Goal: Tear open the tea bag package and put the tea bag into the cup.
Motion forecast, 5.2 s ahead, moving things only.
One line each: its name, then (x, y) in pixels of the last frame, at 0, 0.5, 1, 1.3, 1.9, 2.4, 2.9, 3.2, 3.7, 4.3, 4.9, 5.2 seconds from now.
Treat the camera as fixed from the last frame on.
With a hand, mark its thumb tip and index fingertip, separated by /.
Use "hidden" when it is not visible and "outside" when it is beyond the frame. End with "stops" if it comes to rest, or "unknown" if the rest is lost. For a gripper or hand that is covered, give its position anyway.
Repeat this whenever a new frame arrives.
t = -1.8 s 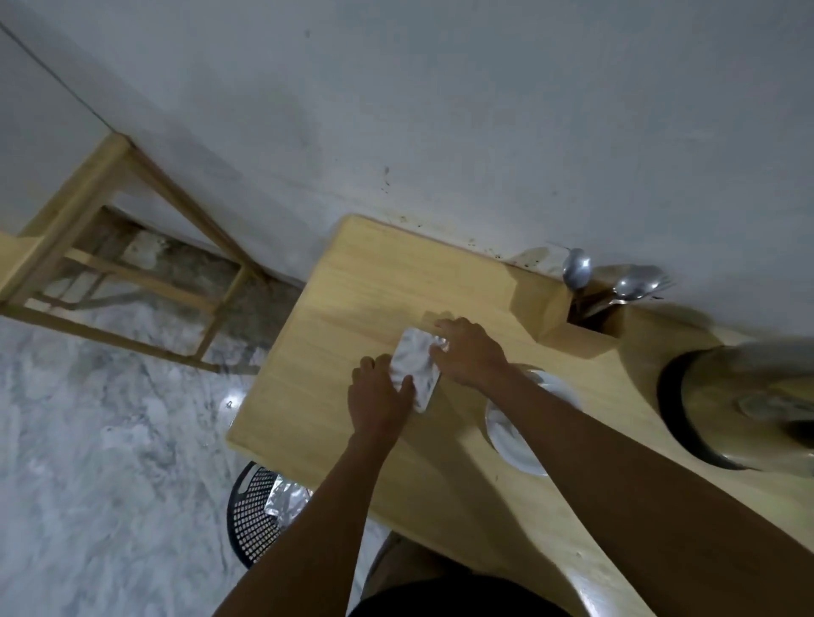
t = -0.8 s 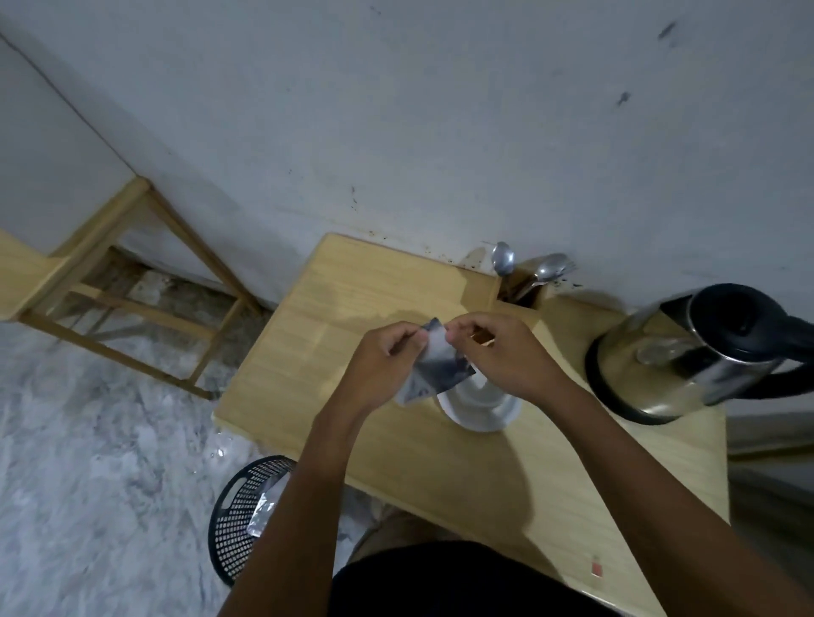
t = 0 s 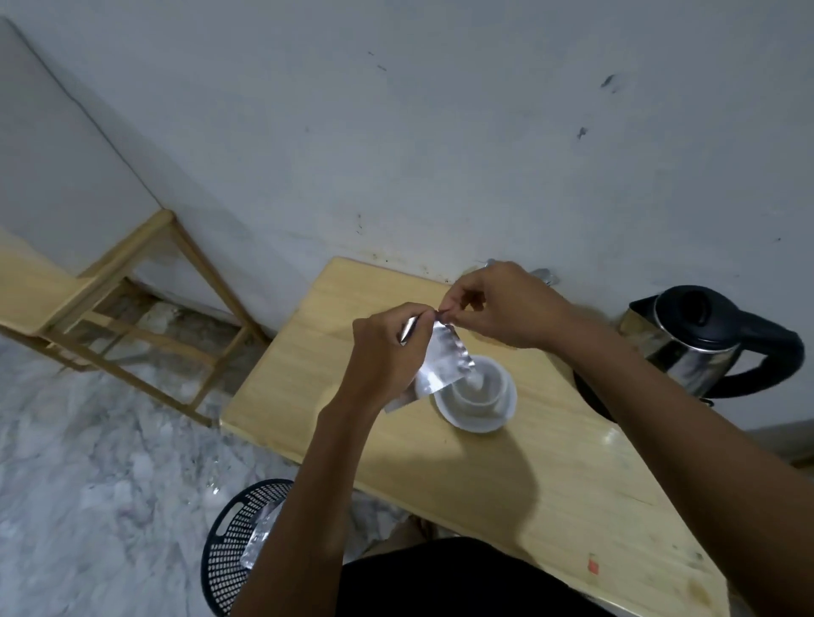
silver foil tea packet: (432, 363) (407, 323) (393, 314) (398, 310) (400, 303) (399, 300) (402, 298) (388, 290) (358, 308) (348, 340) (433, 346) (464, 371)
narrow foil strip: hidden hidden hidden hidden hidden hidden hidden (426, 278) (444, 339) (395, 357) stops
left hand: (424, 314)/(434, 320) (408, 272)/(419, 279) (391, 264)/(406, 283) (394, 259)/(411, 267) (406, 249)/(420, 265) (413, 248)/(419, 269) (407, 250)/(417, 272) (384, 247)/(398, 268) (350, 270)/(364, 278) (337, 303)/(350, 307) (430, 323)/(431, 326) (456, 342)/(455, 345)
right hand: (439, 314)/(444, 317) (412, 280)/(421, 283) (416, 270)/(414, 272) (408, 273)/(411, 271) (429, 260)/(431, 265) (426, 259)/(430, 260) (425, 254)/(426, 261) (434, 283)/(434, 283) (448, 318)/(454, 312) (413, 316)/(405, 315) (460, 351)/(455, 355) (468, 420)/(497, 378)

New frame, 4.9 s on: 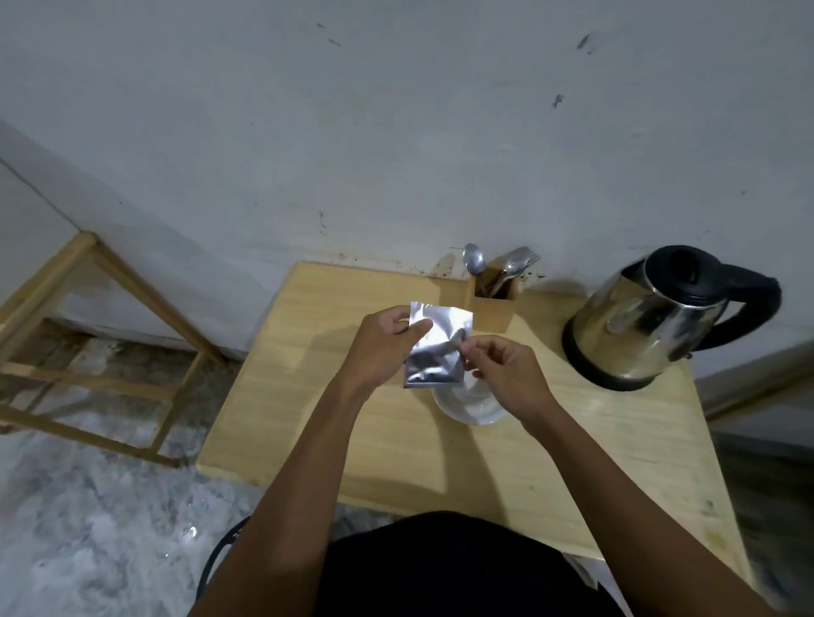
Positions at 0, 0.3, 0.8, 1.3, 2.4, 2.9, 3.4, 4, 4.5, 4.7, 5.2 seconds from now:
silver foil tea packet: (436, 345) (473, 366) (500, 372) (484, 362) (488, 356) (485, 354) (484, 353) (483, 348) stops
left hand: (431, 320)/(431, 324) (461, 337)/(459, 340) (458, 352)/(453, 348) (442, 380)/(445, 370) (476, 349)/(470, 362) (479, 353)/(478, 361) (485, 350)/(475, 360) (485, 347)/(483, 351) (495, 349)/(493, 340) (487, 346)/(491, 345) (487, 345)/(487, 349)
right hand: (464, 346)/(459, 350) (484, 417)/(506, 368) (525, 400)/(524, 390) (514, 369)/(509, 367) (520, 354)/(513, 344) (516, 351)/(514, 347) (511, 350)/(507, 340) (508, 346)/(505, 337) (511, 344)/(506, 335) (502, 342)/(496, 334) (508, 338)/(504, 336)

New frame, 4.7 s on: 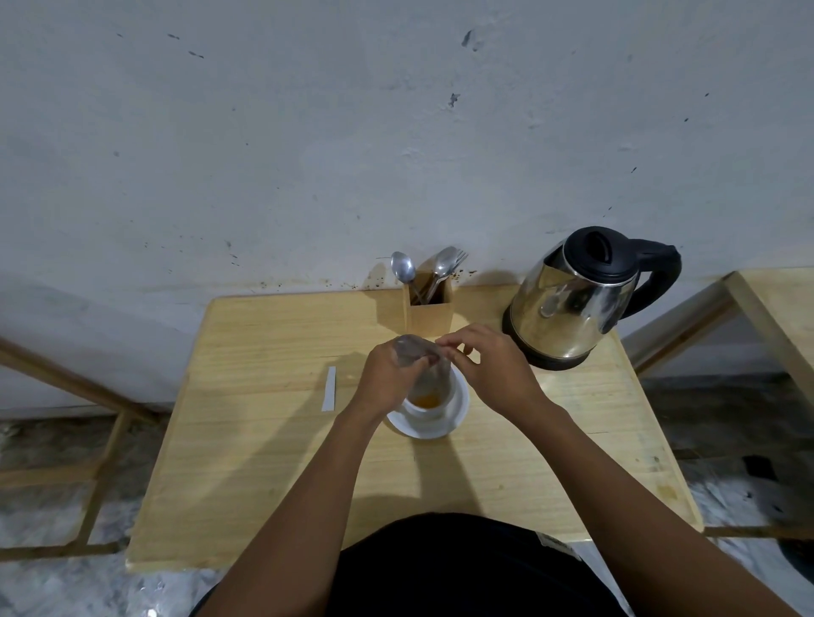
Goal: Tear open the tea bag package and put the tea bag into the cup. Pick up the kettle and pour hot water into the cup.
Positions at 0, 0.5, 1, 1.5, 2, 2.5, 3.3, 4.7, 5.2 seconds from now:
silver foil tea packet: (424, 356) (423, 358) (427, 365) (426, 351) (443, 328) (417, 337) (345, 395) stops
left hand: (430, 356)/(434, 354) (430, 355)/(430, 358) (438, 357)/(418, 368) (436, 356)/(415, 365) (423, 349)/(422, 354) (407, 347)/(410, 354) (358, 405)/(344, 381) (399, 377)/(398, 380) (400, 379)/(407, 386)
right hand: (444, 351)/(436, 343) (449, 345)/(445, 343) (452, 338)/(447, 338) (449, 339)/(447, 339) (474, 338)/(470, 348) (409, 380)/(401, 385) (401, 403)/(429, 355) (641, 267)/(661, 248) (637, 257)/(642, 271)

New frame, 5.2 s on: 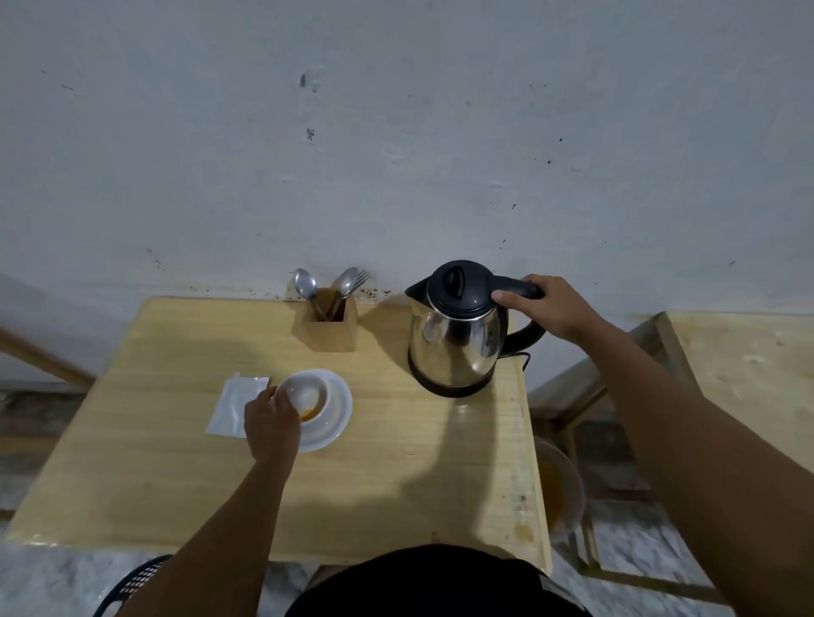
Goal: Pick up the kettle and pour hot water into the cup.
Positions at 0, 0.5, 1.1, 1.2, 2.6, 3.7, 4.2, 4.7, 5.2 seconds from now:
steel electric kettle with black lid and handle: (457, 329) (460, 327) (436, 326) (428, 332) (386, 387) (398, 393) (402, 393) stops
right hand: (493, 294)/(513, 307) (491, 299)/(535, 310) (457, 295)/(515, 306) (441, 300)/(502, 309) (330, 348)/(404, 336) (330, 354)/(413, 347) (332, 351)/(413, 344) (336, 348)/(412, 342) (346, 349)/(423, 341)

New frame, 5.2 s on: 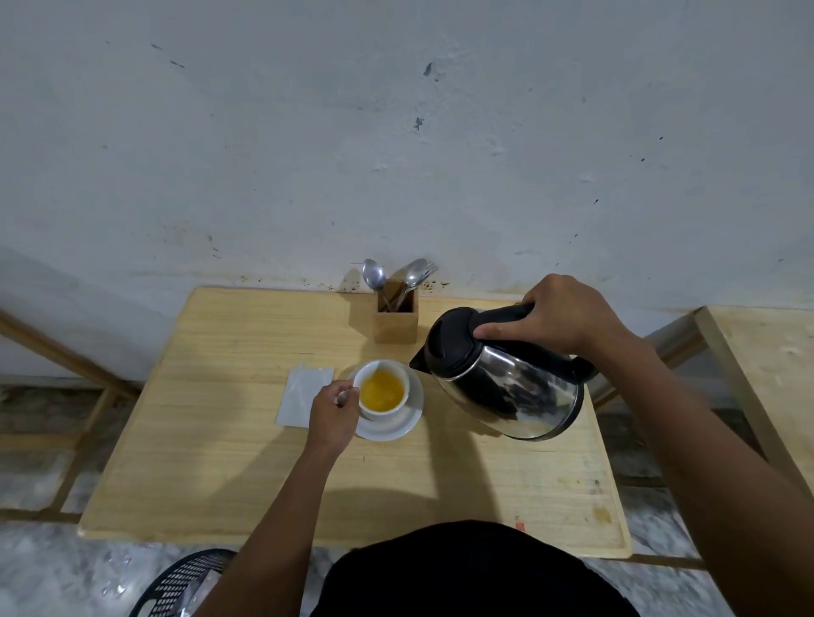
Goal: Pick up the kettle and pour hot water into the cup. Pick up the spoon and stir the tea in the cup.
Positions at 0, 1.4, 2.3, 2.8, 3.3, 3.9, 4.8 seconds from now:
steel electric kettle with black lid and handle: (502, 375) (518, 319) (529, 321) (537, 318) stops
metal spoon: (378, 284) (378, 284) (378, 284) (378, 284) (376, 281) (400, 253) (424, 368)
right hand: (477, 335)/(544, 329) (583, 270)/(598, 296) (598, 270)/(602, 259) (403, 300)/(399, 295) (383, 294)/(387, 303) (393, 267)/(403, 270) (435, 390)/(420, 383)

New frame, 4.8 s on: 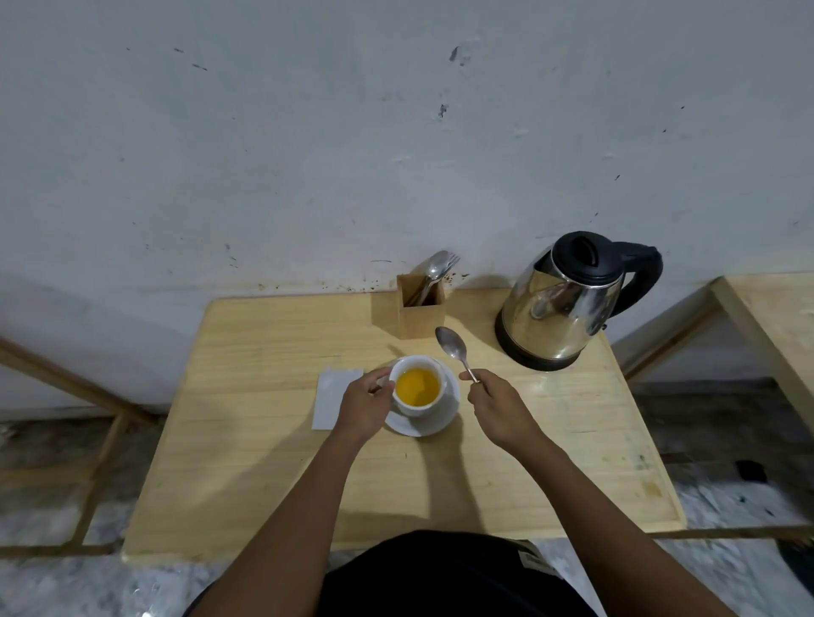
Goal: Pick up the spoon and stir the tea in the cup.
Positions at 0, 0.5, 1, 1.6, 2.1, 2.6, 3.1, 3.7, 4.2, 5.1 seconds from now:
metal spoon: (462, 359) (445, 386) (419, 387) (414, 380) (414, 386) (416, 390) (421, 392) (432, 379) (452, 373) (444, 371)
right hand: (476, 380)/(458, 374) (474, 396)/(467, 396) (444, 378)/(445, 386) (427, 365)/(437, 366) (425, 369)/(433, 362) (425, 371)/(434, 362) (432, 370)/(438, 365) (457, 372)/(452, 376) (483, 404)/(475, 389) (475, 401)/(470, 395)

